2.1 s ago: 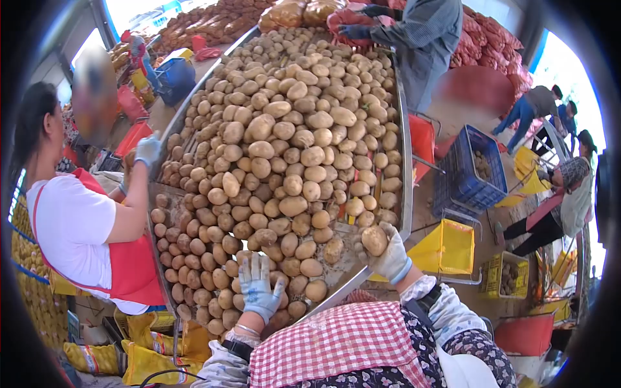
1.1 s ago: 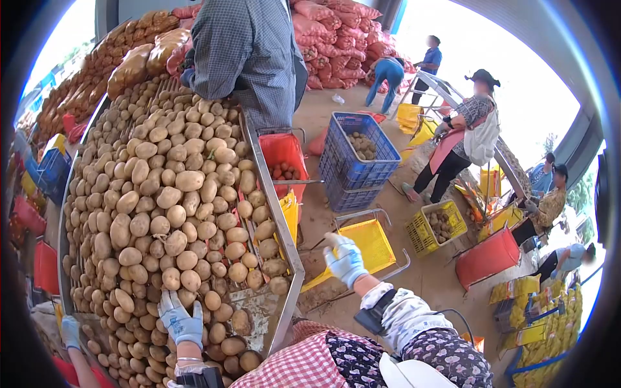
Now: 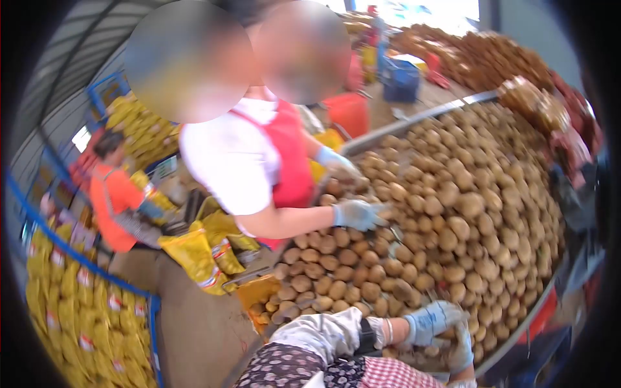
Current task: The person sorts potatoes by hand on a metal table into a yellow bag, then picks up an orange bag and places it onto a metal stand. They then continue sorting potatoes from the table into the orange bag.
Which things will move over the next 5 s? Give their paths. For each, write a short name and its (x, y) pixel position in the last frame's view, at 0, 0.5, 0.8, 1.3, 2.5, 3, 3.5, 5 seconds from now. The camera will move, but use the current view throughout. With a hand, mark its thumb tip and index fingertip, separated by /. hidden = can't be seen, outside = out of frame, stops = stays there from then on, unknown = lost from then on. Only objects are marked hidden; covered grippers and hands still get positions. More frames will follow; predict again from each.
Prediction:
round tan potato: hidden hidden (473, 325) (467, 359) hidden hidden hidden hidden
oval tan potato: hidden hidden hidden hidden (478, 300) (477, 341) (473, 342) (482, 355)
left hand: (446, 336)/(462, 313) (393, 306)/(394, 273) (384, 338)/(390, 307) (399, 327)/(414, 303) (476, 313)/(478, 284) (436, 290)/(441, 268) (467, 269)/(474, 244) (453, 307)/(454, 300)
right hand: (461, 325)/(453, 311) (464, 320)/(471, 305) (465, 325)/(475, 306) (486, 347)/(477, 342) (495, 333)/(488, 322) (488, 328)/(477, 326) (489, 317)/(471, 310) (511, 335)/(490, 332)

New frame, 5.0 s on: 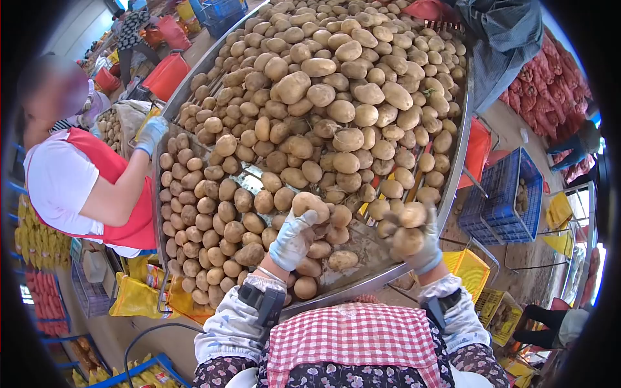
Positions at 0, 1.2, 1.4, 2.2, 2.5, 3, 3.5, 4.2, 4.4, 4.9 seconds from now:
oval tan potato: (310, 207) (387, 255) (440, 254) hidden hidden hidden hidden hidden hidden hidden
large rough potato: (348, 140) (348, 140) (348, 140) (376, 182) (389, 203) (392, 220) (369, 266) (407, 242) (396, 248) (468, 280)
oval brown potato: hidden hidden hidden hidden hidden (351, 158) (351, 158) (343, 176) (371, 212) (473, 257)
left hand: (315, 212)/(321, 200) (377, 248)/(387, 227) (342, 212)/(349, 193) (359, 189)/(341, 163) (372, 200)/(377, 177) (359, 234)/(355, 197) (343, 244)/(345, 221) (352, 176)/(345, 172) (352, 190)/(364, 196) (326, 224)/(327, 204)
right hand: (435, 202)/(401, 210) (400, 237)/(377, 239) (457, 244)/(436, 240) (453, 261)/(458, 248) (434, 221)/(407, 218) (397, 217)/(390, 198) (363, 280)/(362, 251) (414, 217)/(394, 217) (399, 214)/(375, 216) (480, 259)/(470, 251)

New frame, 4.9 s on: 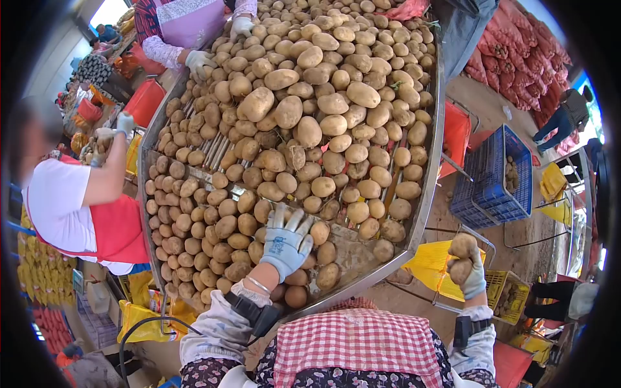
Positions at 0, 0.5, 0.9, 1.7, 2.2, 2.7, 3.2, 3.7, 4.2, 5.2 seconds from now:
large oblong potato: (289, 112) (289, 112) (284, 204) (336, 207) (359, 210) (365, 216) (364, 217) (356, 227) (336, 261) hidden
left hand: (306, 233)/(304, 213) (308, 181)/(300, 160) (264, 191)/(287, 185) (286, 240)/(275, 212) (287, 272)/(275, 248) (235, 252)/(210, 233) (247, 274)/(225, 258) (258, 279)/(234, 262) (223, 291)/(201, 277) (211, 307)/(189, 289)
right hand: (471, 247)/(459, 240) (449, 250)/(460, 234) (385, 221)/(378, 209) (339, 227)/(345, 185) (371, 190)/(343, 201) (370, 201)/(351, 207) (361, 200)/(342, 216) (357, 206)/(337, 225) (326, 248)/(318, 258) (274, 307)/(251, 281)

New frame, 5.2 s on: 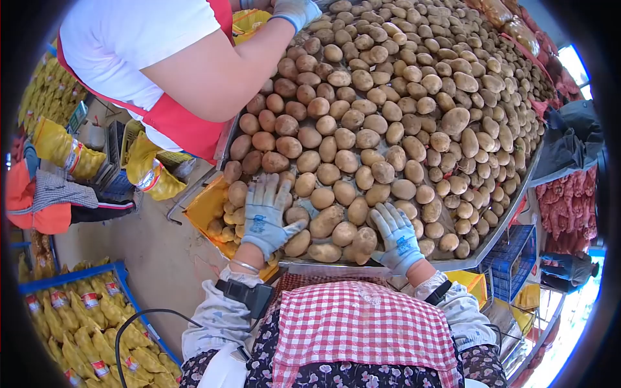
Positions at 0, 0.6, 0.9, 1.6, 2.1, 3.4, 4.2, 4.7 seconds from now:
left hand: (298, 219)/(289, 183) (278, 234)/(257, 198) (272, 226)/(260, 198) (290, 251)/(286, 226) (275, 208)/(263, 180) (334, 166)/(328, 134) (401, 168)/(402, 138) (393, 209)/(404, 182)
right hand: (371, 252)/(373, 214) (356, 247)/(358, 210) (325, 249)/(309, 217) (310, 241)/(300, 212) (308, 206)/(306, 184) (434, 194)/(431, 190) (470, 195)/(466, 189) (464, 145)/(474, 143)

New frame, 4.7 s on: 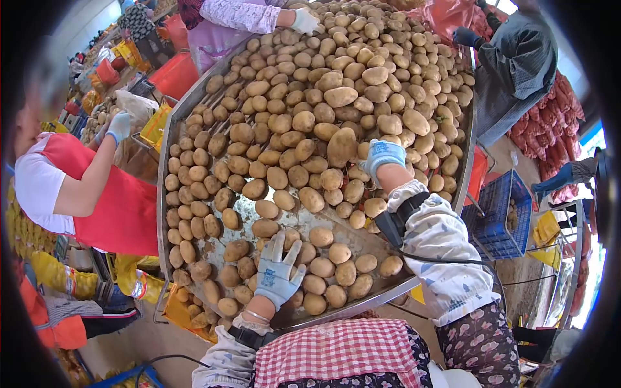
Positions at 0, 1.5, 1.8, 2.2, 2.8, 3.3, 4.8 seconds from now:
large oval potato: hidden (365, 264) (395, 261) (404, 248) hidden hidden hidden
left hand: (303, 268)/(300, 241) (371, 285)/(363, 247) (308, 275)/(295, 249) (299, 278)/(282, 251) (341, 265)/(338, 237) (312, 302)/(303, 278) (353, 277)/(346, 248)
right hand: (361, 165)/(374, 154) (391, 264)/(371, 247) (413, 232)/(383, 246) (422, 229)/(398, 234) (469, 255)/(471, 246) (358, 208)/(363, 195) (357, 208)/(366, 199)

